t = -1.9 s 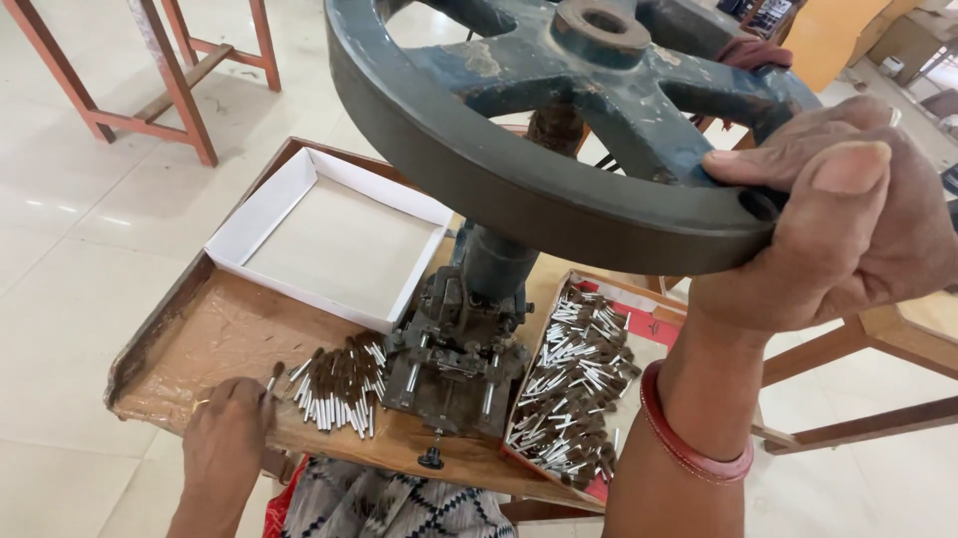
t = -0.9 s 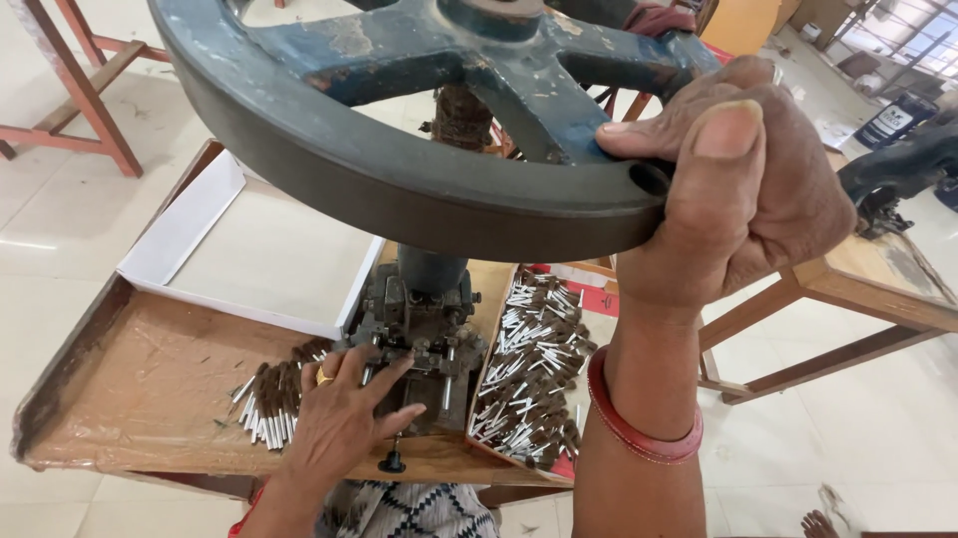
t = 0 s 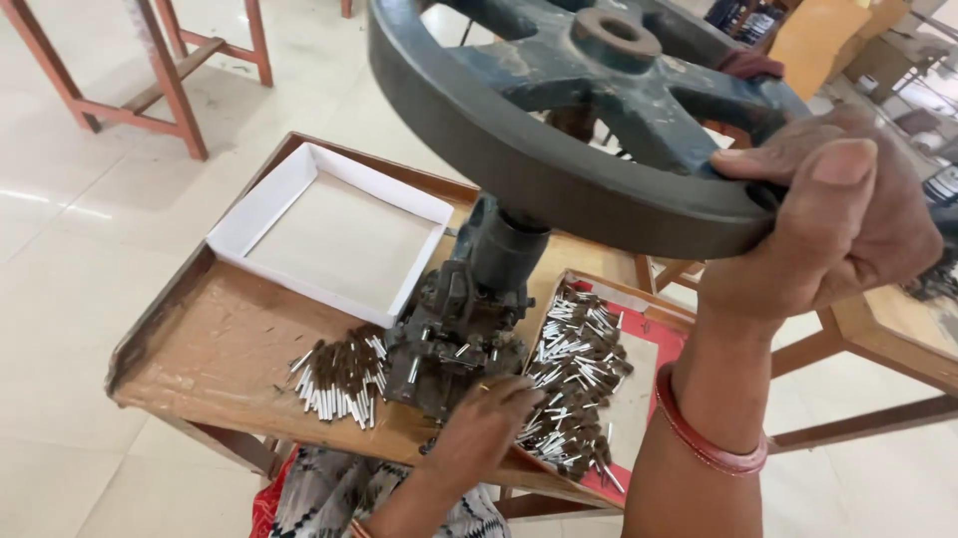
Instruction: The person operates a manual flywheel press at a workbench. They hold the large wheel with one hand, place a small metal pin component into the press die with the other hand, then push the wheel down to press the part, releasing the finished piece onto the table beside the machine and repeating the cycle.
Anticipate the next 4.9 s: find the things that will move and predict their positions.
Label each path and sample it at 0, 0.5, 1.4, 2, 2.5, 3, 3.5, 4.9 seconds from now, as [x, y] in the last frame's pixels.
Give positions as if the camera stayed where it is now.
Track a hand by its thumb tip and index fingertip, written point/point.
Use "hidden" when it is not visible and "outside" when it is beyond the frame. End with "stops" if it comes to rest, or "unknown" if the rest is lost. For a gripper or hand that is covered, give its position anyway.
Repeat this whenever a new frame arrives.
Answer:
large blue flywheel: [606, 72] [597, 74] [584, 51] [593, 63] [583, 67] [549, 84] [588, 65] [599, 64]
small metal pin with brown tip: hidden hidden [282, 361] [452, 354] [454, 355] hidden hidden hidden
left hand: [505, 416]/[531, 394] [460, 375]/[466, 356] [275, 372]/[268, 371] [449, 371]/[441, 363] [459, 421]/[447, 362] [453, 382]/[436, 371] [490, 418]/[478, 410] [460, 417]/[453, 357]
right hand: [846, 160]/[771, 164] [807, 147]/[706, 170] [800, 136]/[716, 139] [878, 128]/[766, 159] [877, 127]/[762, 164] [480, 131]/[496, 163] [745, 125]/[671, 153] [867, 135]/[752, 157]

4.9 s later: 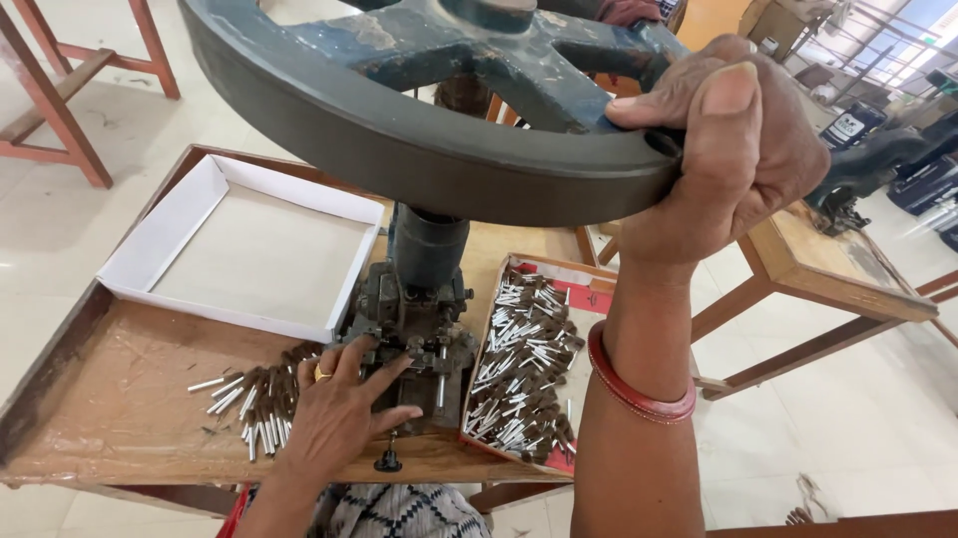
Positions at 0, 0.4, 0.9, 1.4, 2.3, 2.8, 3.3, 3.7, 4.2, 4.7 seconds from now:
large blue flywheel: [482, 33] [494, 54] [435, 39] [485, 31] [475, 34] [454, 56] [474, 57] [485, 39] [483, 43] [483, 29]
small metal pin with brown tip: [213, 383] [213, 383] [213, 383] [214, 381] [409, 348] [406, 356] hidden hidden hidden hidden
small metal pin with brown tip: hidden hidden hidden hidden hidden hidden hidden [231, 388] [403, 356] [404, 347]
left hand: [418, 418]/[405, 358] [420, 399]/[409, 359] [439, 387]/[456, 368] [197, 399]/[196, 396] [422, 414]/[405, 355] [415, 390]/[404, 363] [451, 390]/[466, 369] [217, 405]/[213, 397] [405, 375]/[391, 366] [416, 402]/[401, 356]
right hand: [747, 85]/[650, 120] [540, 95]/[522, 164] [684, 85]/[604, 129] [675, 95]/[603, 130] [752, 90]/[660, 119] [508, 92]/[498, 160] [727, 100]/[640, 144] [721, 104]/[641, 135] [766, 89]/[669, 121] [741, 79]/[648, 134]

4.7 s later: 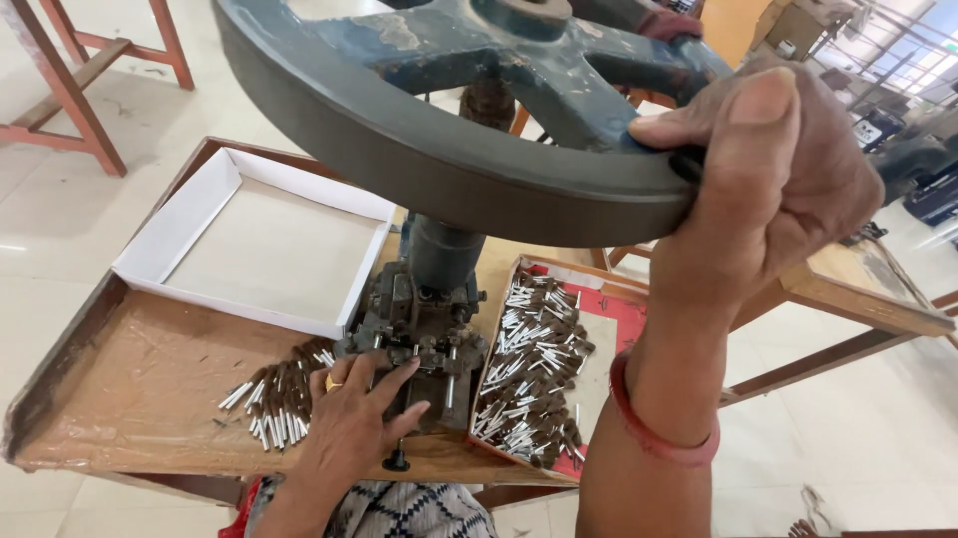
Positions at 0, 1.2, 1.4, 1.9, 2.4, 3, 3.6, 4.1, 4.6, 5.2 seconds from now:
large blue flywheel: [513, 45] [514, 54] [514, 56] [502, 55] [492, 67] [524, 56] [505, 59] [508, 59] [493, 70] [507, 44]
small metal pin with brown tip: hidden [237, 385] [368, 374] [421, 359] hidden hidden hidden hidden hidden hidden
small metal pin with brown tip: hidden hidden hidden [246, 392] [246, 392] [240, 395] [402, 366] [413, 361] hidden hidden
left hand: [425, 409]/[412, 362] [233, 406]/[231, 395] [355, 385]/[352, 376] [432, 419]/[411, 365] [423, 393]/[409, 374] [243, 401]/[239, 393] [409, 382]/[400, 371] [424, 418]/[412, 369] [423, 388]/[411, 369] [272, 398]/[260, 399]

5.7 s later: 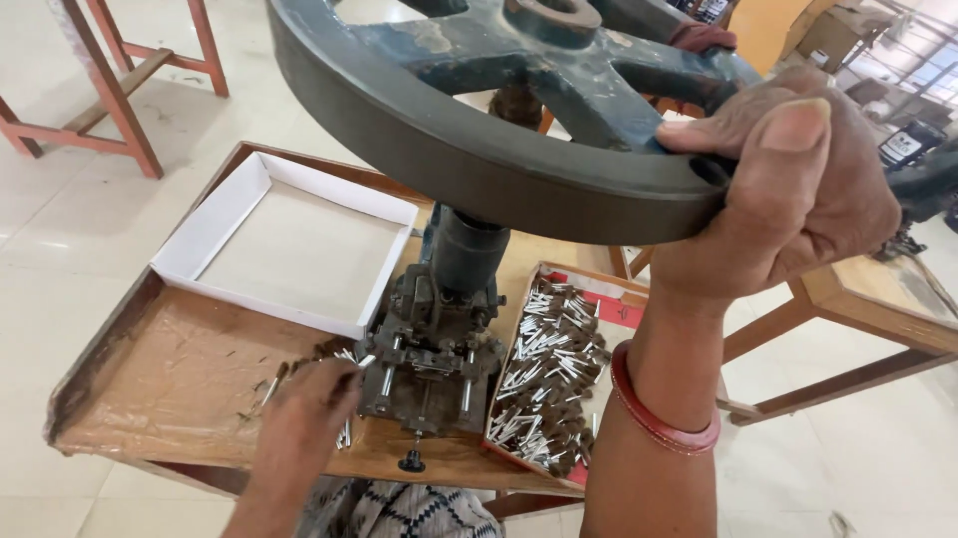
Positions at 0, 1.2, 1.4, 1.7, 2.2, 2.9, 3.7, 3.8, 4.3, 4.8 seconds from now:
large blue flywheel: [545, 52] [532, 44] [522, 42] [566, 34] [537, 53] [570, 58] [565, 30] [554, 35] [537, 58] [554, 45]
small metal pin with brown tip: hidden hidden hidden hidden [351, 372] [448, 357] hidden hidden hidden hidden
left hand: [353, 383]/[348, 372] [441, 377]/[433, 356] [479, 391]/[505, 368] [361, 367]/[347, 376] [346, 384]/[338, 373] [455, 421]/[444, 360] [456, 376]/[451, 357] [464, 377]/[478, 364] [365, 409]/[346, 416] [310, 414]/[291, 400]
right hand: [792, 139]/[716, 141] [646, 127]/[606, 164] [784, 89]/[694, 136] [761, 97]/[673, 130] [787, 178]/[718, 149] [798, 151]/[725, 144] [770, 127]/[686, 161] [837, 110]/[734, 162] [794, 104]/[702, 148] [767, 123]/[681, 163]

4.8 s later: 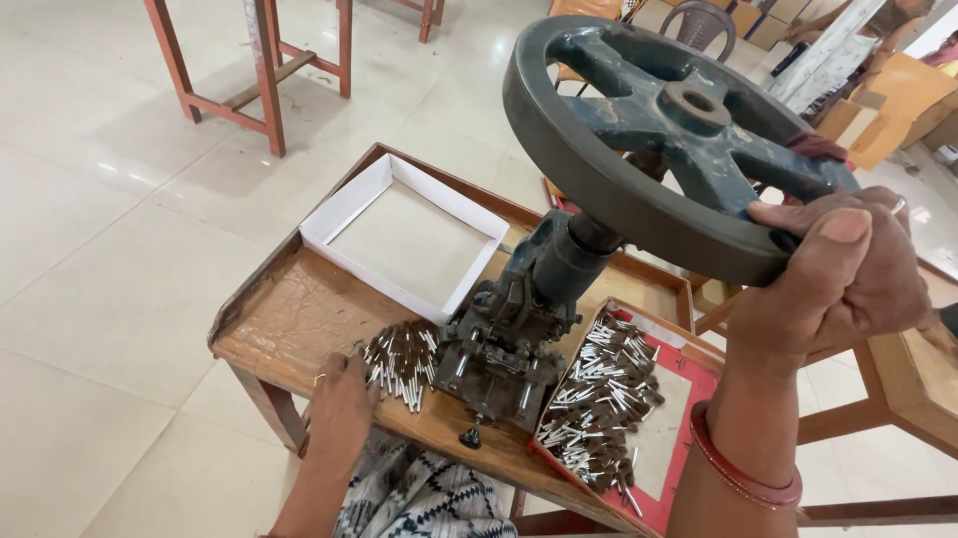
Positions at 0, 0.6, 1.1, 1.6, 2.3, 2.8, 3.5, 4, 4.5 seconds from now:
large blue flywheel: [684, 129] [680, 148] [697, 148] [706, 138] [679, 143] [687, 140] [701, 148] [707, 144] [689, 137]
small metal pin with brown tip: hidden [401, 352] [500, 358] [505, 351] hidden hidden hidden hidden hidden
small metal pin with brown tip: hidden hidden [340, 354] [340, 354] [340, 354] [356, 324] [515, 352] [517, 353] hidden
left hand: [374, 385]/[361, 369] [398, 360]/[398, 347] [499, 376]/[490, 356] [500, 393]/[500, 358] [550, 423]/[562, 404] [349, 333]/[342, 332] [510, 397]/[494, 353] [507, 402]/[501, 362] [508, 386]/[513, 372]
right hand: [851, 219]/[769, 236] [856, 245]/[775, 242] [877, 250]/[791, 244] [847, 214]/[764, 237] [852, 233]/[760, 246] [850, 228]/[766, 239] [894, 237]/[802, 239] [862, 224]/[776, 249] [845, 234]/[766, 242]

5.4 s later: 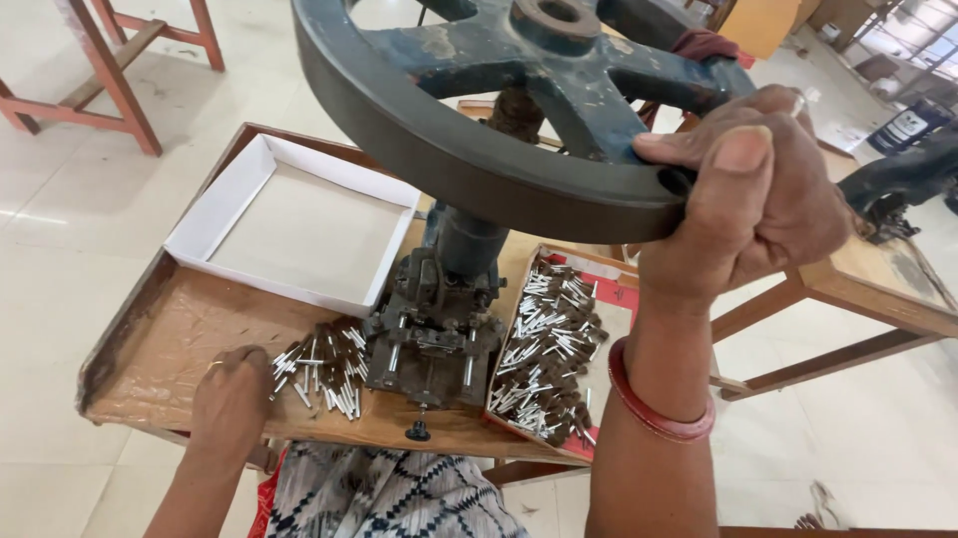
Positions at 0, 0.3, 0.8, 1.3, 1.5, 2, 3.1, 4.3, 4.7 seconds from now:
large blue flywheel: [546, 54] [560, 45] [571, 51] [539, 53] [539, 48] [533, 35] [561, 38] [541, 53] [547, 48]
small metal pin with brown tip: [277, 360] [384, 341] [441, 331] hidden hidden hidden hidden hidden hidden
small metal pin with brown tip: hidden hidden hidden hidden hidden hidden hidden [271, 365] [435, 337]
left hand: [264, 373]/[262, 372] [373, 352]/[370, 341] [453, 377]/[433, 327] [439, 365]/[433, 344] [437, 358]/[436, 338] [298, 345]/[295, 348] [449, 380]/[433, 335] [252, 380]/[252, 376] [432, 346]/[422, 345]
right hand: [754, 144]/[674, 160] [756, 131]/[666, 153] [761, 136]/[673, 145] [333, 108]/[401, 114] [690, 141]/[624, 158] [759, 121]/[671, 135] [827, 104]/[710, 133] [713, 160]/[666, 146] [819, 105]/[715, 138]

